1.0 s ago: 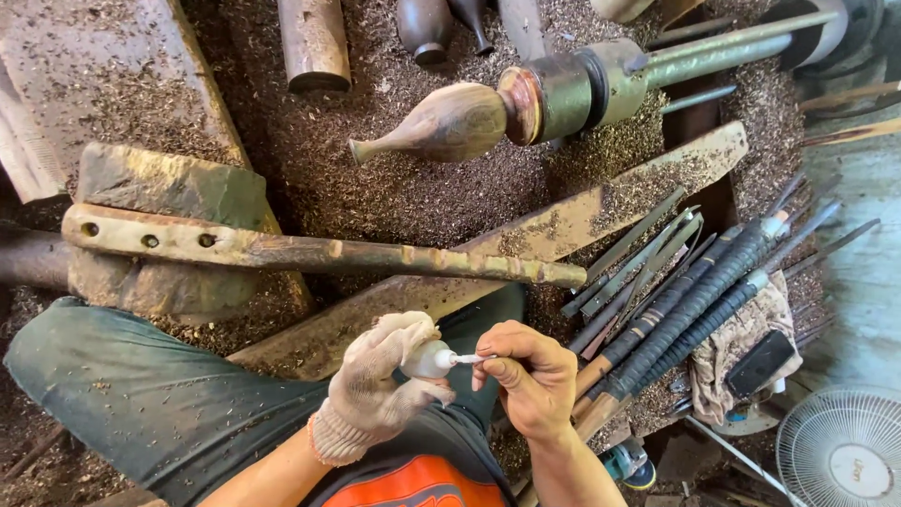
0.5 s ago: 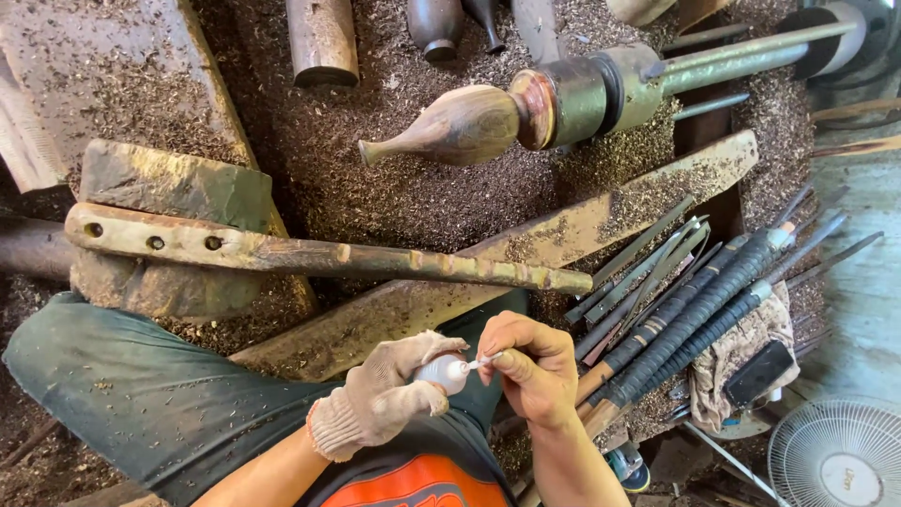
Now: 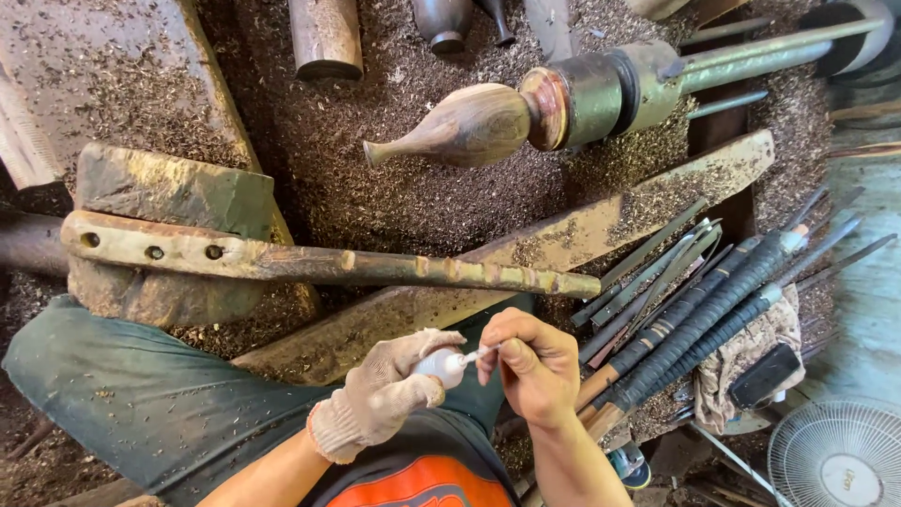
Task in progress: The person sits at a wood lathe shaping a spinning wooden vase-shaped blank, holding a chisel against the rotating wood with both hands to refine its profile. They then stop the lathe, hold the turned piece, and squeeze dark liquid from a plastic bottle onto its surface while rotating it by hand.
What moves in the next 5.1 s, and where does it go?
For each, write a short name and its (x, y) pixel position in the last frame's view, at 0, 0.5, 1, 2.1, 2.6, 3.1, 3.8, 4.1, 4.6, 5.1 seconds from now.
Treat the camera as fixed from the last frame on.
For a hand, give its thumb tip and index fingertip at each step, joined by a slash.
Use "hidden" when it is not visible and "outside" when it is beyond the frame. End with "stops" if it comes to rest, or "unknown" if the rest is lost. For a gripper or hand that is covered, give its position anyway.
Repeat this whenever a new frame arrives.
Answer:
small white plastic squeeze bottle: (442, 368) (474, 317) (523, 230) (552, 143) (569, 139) (566, 130) (576, 132) (579, 138) (576, 132) (553, 140)
left hand: (434, 393)/(460, 349) (477, 339)/(489, 298) (534, 241)/(505, 201) (453, 177)/(414, 118) (451, 182)/(409, 125) (452, 182)/(410, 130) (451, 186)/(408, 129) (451, 185)/(410, 128) (450, 184)/(410, 125) (450, 182)/(411, 120)
right hand: (512, 345)/(492, 338) (628, 214)/(622, 221) (498, 256)/(538, 216) (525, 148)/(553, 130) (541, 138)/(564, 130) (541, 127)/(566, 115) (552, 129)/(573, 121) (552, 136)/(573, 132) (554, 129)/(571, 122) (529, 143)/(546, 136)

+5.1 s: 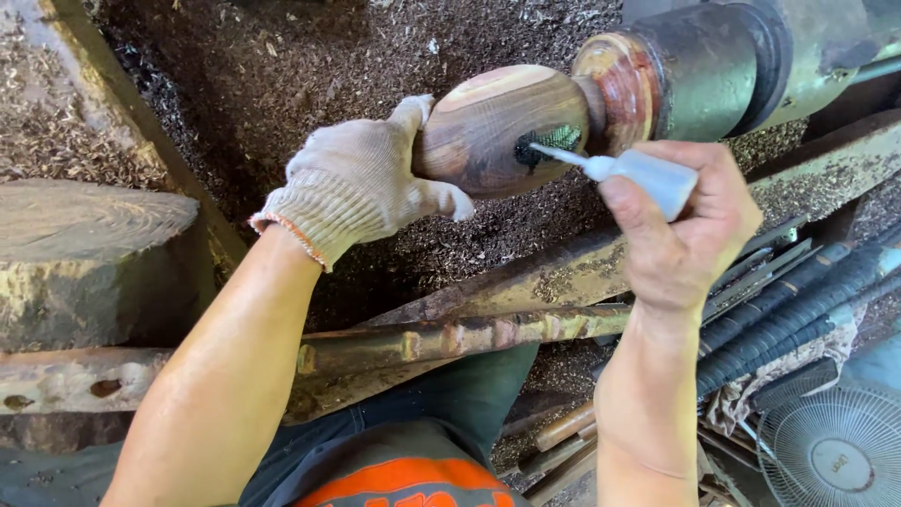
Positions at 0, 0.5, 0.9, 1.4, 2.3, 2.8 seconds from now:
small white plastic squeeze bottle: (648, 182) (621, 199) (622, 204) (666, 183) (672, 179) (676, 174)
left hand: (473, 220)/(421, 95) (428, 215)/(420, 129) (419, 213)/(416, 140) (424, 209)/(409, 139) (418, 205)/(396, 142) (422, 213)/(401, 141)
right hand: (607, 184)/(636, 166) (582, 205)/(616, 179) (586, 209)/(617, 185) (639, 178)/(658, 170) (651, 171)/(669, 157) (658, 166)/(670, 154)

